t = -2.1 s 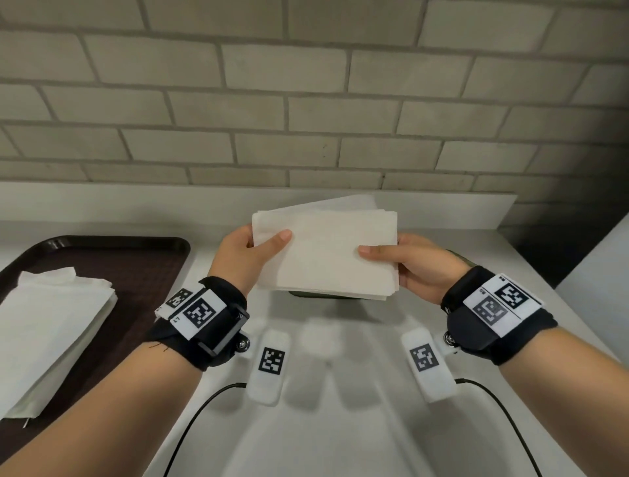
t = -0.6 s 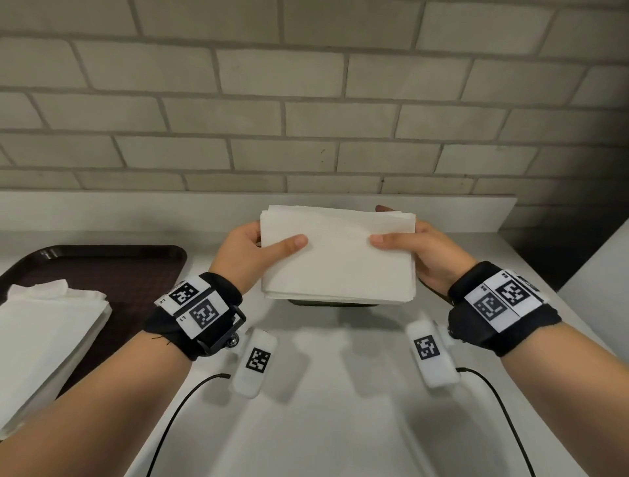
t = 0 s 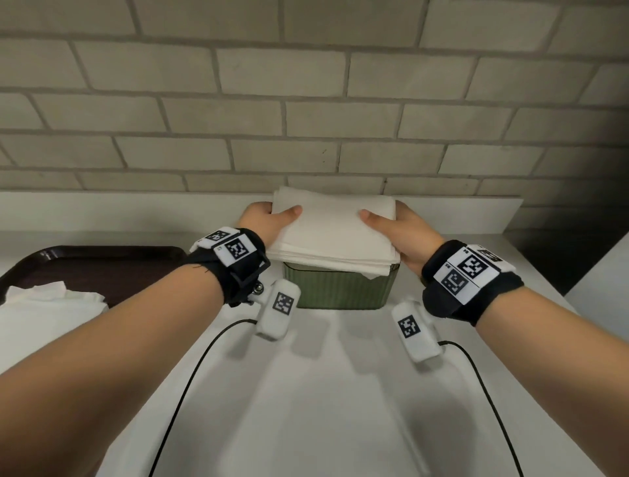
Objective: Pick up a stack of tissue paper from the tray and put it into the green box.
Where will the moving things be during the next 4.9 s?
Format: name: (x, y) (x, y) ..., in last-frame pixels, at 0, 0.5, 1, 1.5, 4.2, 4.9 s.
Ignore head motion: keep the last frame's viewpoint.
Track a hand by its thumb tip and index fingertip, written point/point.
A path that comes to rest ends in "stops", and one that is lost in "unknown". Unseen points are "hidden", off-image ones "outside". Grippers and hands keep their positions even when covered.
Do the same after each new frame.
first stack of white tissues: (334, 232) (347, 240) (344, 247) (343, 254) (338, 260) (279, 271)
left hand: (301, 201)/(293, 216) (335, 260)/(313, 204) (325, 254)/(308, 237) (315, 255)/(313, 235) (324, 254)/(312, 256) (210, 307)/(211, 304)
right hand: (357, 209)/(363, 206) (370, 233)/(373, 212) (371, 247)/(377, 223) (372, 252)/(368, 207) (338, 259)/(365, 269) (277, 282)/(275, 291)

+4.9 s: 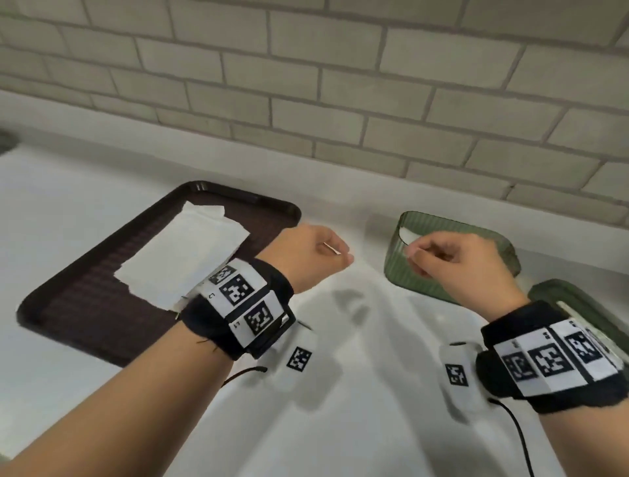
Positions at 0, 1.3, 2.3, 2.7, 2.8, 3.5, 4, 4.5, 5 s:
second stack of white tissues: (184, 253) (208, 256) (206, 256) (209, 257) (208, 257) (206, 260) (207, 261) (209, 257) (201, 265)
left hand: (355, 253)/(351, 252) (186, 231)/(179, 228) (190, 215)/(168, 227) (195, 213)/(176, 225) (192, 211)/(173, 224) (194, 212)/(182, 225) (185, 211)/(207, 198) (178, 191)/(183, 213) (181, 246)/(162, 241)
right hand: (410, 250)/(406, 258) (208, 209)/(217, 208) (226, 183)/(216, 197) (225, 198)/(226, 207) (226, 199)/(226, 205) (228, 215)/(228, 219) (233, 211)/(228, 207) (215, 203)/(219, 197) (218, 215)/(224, 218)

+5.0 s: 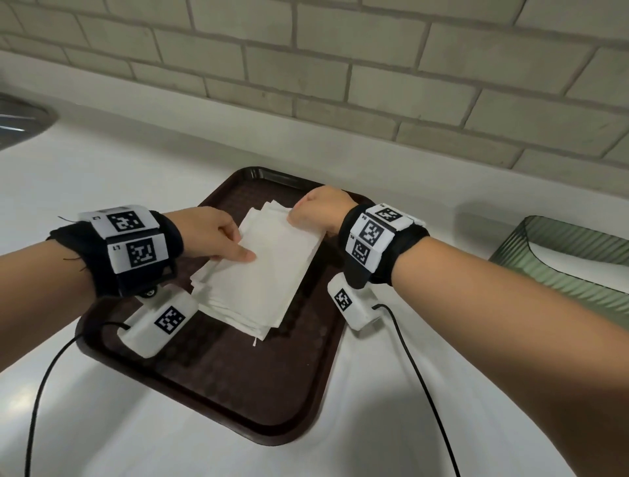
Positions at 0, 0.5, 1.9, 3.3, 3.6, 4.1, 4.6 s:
second stack of white tissues: (259, 266) (257, 265) (263, 270) (264, 264) (263, 268) (258, 262) (250, 257)
left hand: (257, 255)/(234, 249) (256, 239)/(236, 240) (259, 248)/(240, 238) (269, 295)/(233, 219) (288, 307)/(231, 222) (290, 284)/(224, 221) (258, 222)/(236, 240)
right hand: (294, 216)/(296, 216) (282, 211)/(289, 207) (254, 227)/(281, 218) (259, 220)/(280, 217) (265, 222)/(282, 214) (264, 226)/(282, 226) (251, 226)/(244, 223)

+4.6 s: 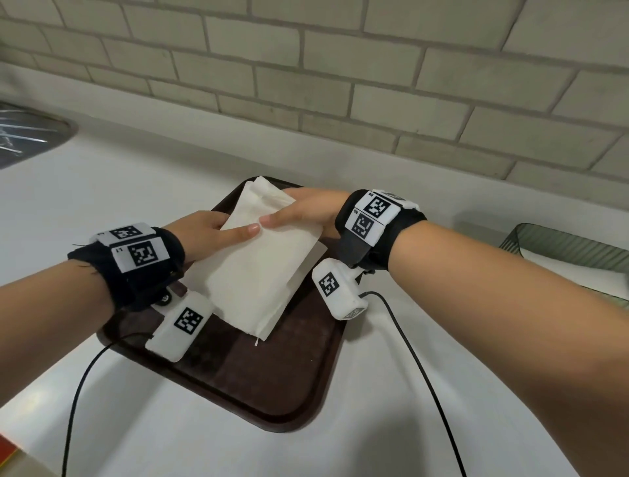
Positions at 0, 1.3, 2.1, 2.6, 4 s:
second stack of white tissues: (258, 259) (451, 262) outside (617, 405) (610, 420)
left hand: (267, 226)/(246, 243) (420, 232)/(410, 236) (610, 368)/(580, 306) (576, 338)/(570, 350) (623, 457)/(583, 307)
right hand: (261, 229)/(253, 227) (499, 251)/(481, 252) outside outside outside

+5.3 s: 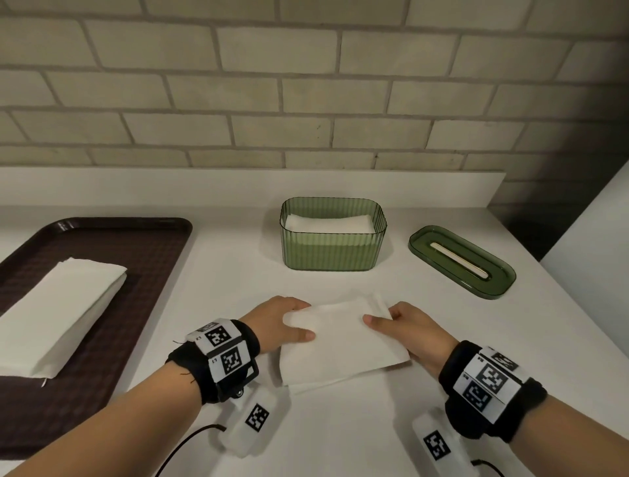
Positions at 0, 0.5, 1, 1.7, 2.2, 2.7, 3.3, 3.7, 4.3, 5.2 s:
second stack of white tissues: (342, 341) (334, 316) (344, 261) (338, 204) (336, 212) stops
left hand: (314, 337)/(311, 309) (302, 293)/(296, 273) (323, 296)/(290, 213) (310, 225)/(304, 184) (308, 226)/(299, 203) (310, 205)/(315, 195) (328, 225)/(321, 230) unknown
right hand: (363, 316)/(380, 323) (368, 292)/(370, 292) (373, 235)/(380, 228) (365, 196)/(372, 188) (370, 206)/(372, 204) (351, 209)/(341, 186) (338, 224)/(348, 214) (337, 226)/(349, 229) (333, 226)/(341, 218) (385, 237)/(375, 209)

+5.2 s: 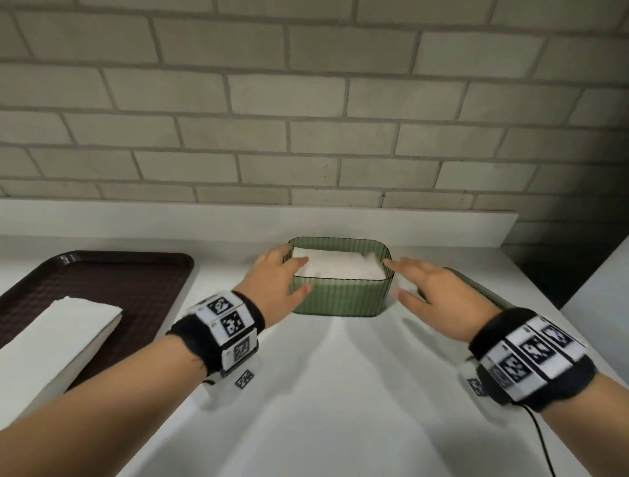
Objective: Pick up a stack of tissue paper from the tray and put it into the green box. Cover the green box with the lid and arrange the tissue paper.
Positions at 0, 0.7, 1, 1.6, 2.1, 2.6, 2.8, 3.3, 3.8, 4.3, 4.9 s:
green lid with gold slot: (477, 288) (477, 288) (475, 303) (449, 295) (464, 330) (355, 291) (343, 264) (342, 254) (337, 256) stops
left hand: (311, 282)/(307, 254) (330, 345)/(327, 311) (365, 355)/(362, 323) (418, 379)/(420, 343) (400, 285)/(380, 255) (309, 234)/(324, 230) (281, 228)/(293, 227) (304, 237)/(290, 242) (301, 251)/(290, 250) (304, 253)/(286, 236) (304, 254)/(287, 237)
right hand: (393, 287)/(382, 256) (461, 340)/(457, 324) (476, 332)/(472, 326) (456, 323)/(456, 315) (486, 314)/(485, 305) (399, 290)/(393, 274) (396, 267)/(398, 245) (379, 234)/(385, 236) (372, 245)/(378, 231) (371, 246)/(376, 234) (346, 257)/(342, 255)

